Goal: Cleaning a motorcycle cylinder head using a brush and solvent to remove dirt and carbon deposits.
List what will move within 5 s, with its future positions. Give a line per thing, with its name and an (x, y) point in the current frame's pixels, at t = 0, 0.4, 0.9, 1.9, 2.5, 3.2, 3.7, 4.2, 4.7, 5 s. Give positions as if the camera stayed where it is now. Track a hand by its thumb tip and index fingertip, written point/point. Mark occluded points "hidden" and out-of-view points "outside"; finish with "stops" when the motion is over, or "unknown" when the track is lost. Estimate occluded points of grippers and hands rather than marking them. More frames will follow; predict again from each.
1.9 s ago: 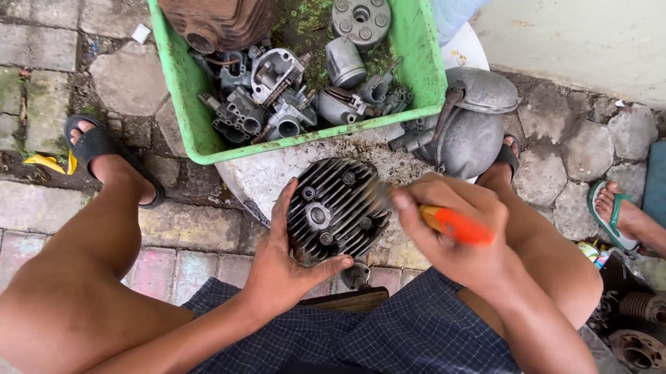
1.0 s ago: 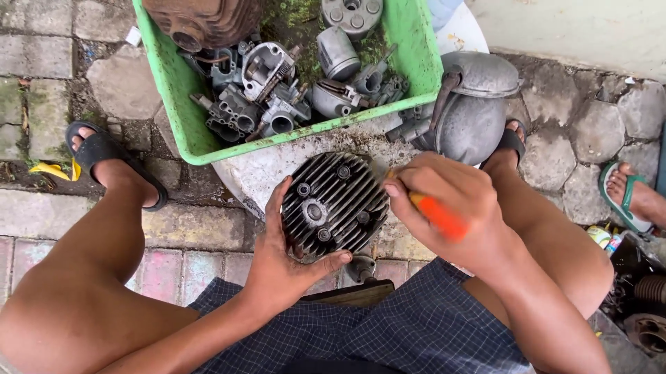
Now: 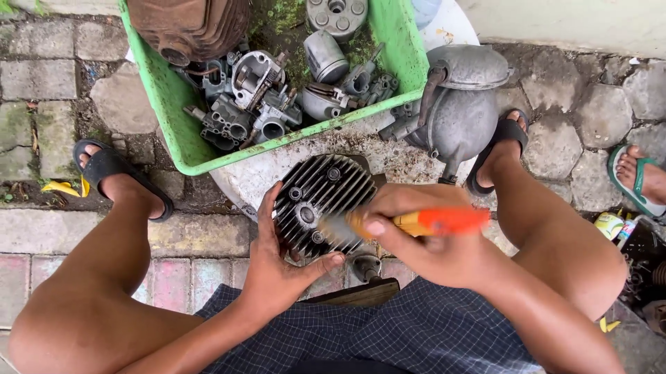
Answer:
paintbrush with orange-tipped wooden handle: (401, 224) (422, 158) (441, 138) (438, 185) (454, 208) (455, 212) (447, 228) (438, 267) (433, 289) (433, 291)
left hand: (339, 259)/(274, 182) (342, 263)/(280, 185) (341, 259)/(276, 182) (340, 258)/(279, 182) (342, 259)/(276, 180) (343, 257)/(267, 181) (341, 256)/(268, 180) (344, 266)/(266, 183) (339, 267)/(268, 185) (337, 275)/(275, 181)
right hand: (369, 226)/(365, 225) (410, 139)/(410, 160) (443, 111)/(446, 127) (431, 181)/(423, 179) (467, 200)/(455, 198) (449, 204)/(440, 203) (438, 217)/(427, 218) (422, 260)/(414, 266) (416, 288)/(414, 292) (396, 290)/(408, 293)

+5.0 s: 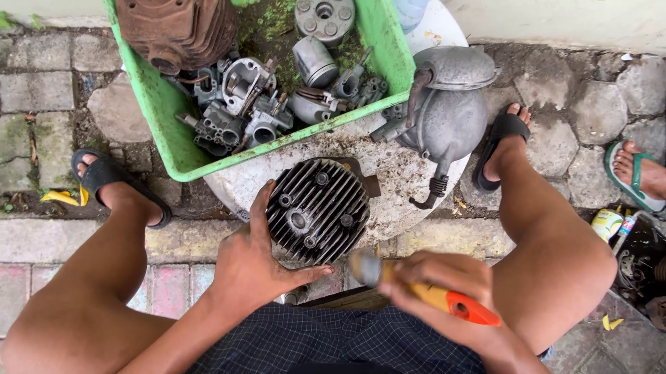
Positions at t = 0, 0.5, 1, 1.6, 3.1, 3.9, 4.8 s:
paintbrush with orange-tipped wooden handle: (419, 289) (402, 302) (410, 282) (405, 302) (444, 223) (436, 223) (407, 290)
right hand: (383, 289)/(396, 291) (368, 287)/(388, 285) (375, 273)/(390, 245) (380, 307)/(380, 302) (423, 212)/(419, 225) (411, 214)/(421, 230) (388, 278)/(396, 294)

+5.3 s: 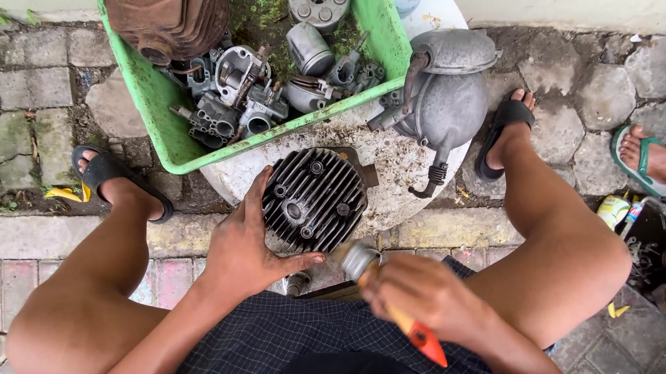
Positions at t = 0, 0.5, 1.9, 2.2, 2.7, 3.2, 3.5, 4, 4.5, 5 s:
paintbrush with orange-tipped wooden handle: (388, 299) (390, 294) (373, 306) (364, 315) (378, 295) (352, 319) (350, 306) (348, 320) (357, 294) (372, 282)
left hand: (319, 263)/(265, 170) (318, 262)/(261, 171) (313, 257)/(266, 172) (312, 257)/(265, 171) (311, 254)/(264, 171) (304, 247)/(263, 168) (303, 247)/(264, 168) (303, 246)/(265, 168) (302, 246)/(265, 169) (265, 206)/(262, 160)
right hand: (365, 297)/(377, 305) (363, 292)/(378, 304) (355, 298)/(367, 305) (341, 303)/(356, 314) (348, 289)/(358, 275) (322, 325)/(334, 303) (322, 318)/(353, 312) (323, 326)/(344, 318) (332, 294)/(354, 285) (343, 288)/(357, 288)

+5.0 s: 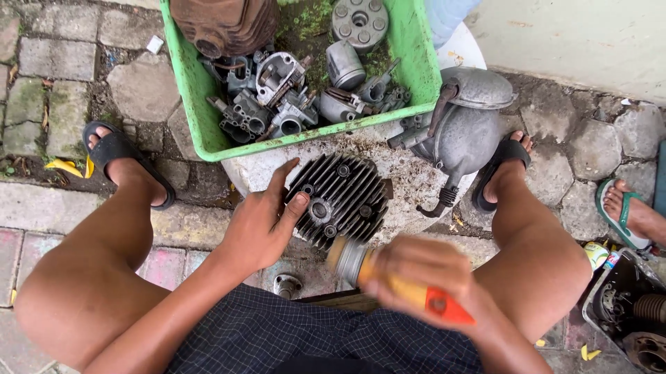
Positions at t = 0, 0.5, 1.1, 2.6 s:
paintbrush with orange-tipped wooden handle: (395, 283) (424, 213) (408, 234) (401, 228)
left hand: (303, 200)/(296, 159) (314, 195)/(303, 180) (327, 194)/(311, 176) (329, 190)/(315, 170)
right hand: (368, 285)/(379, 287) (399, 209)/(405, 221) (371, 225)/(391, 242) (365, 221)/(387, 240)

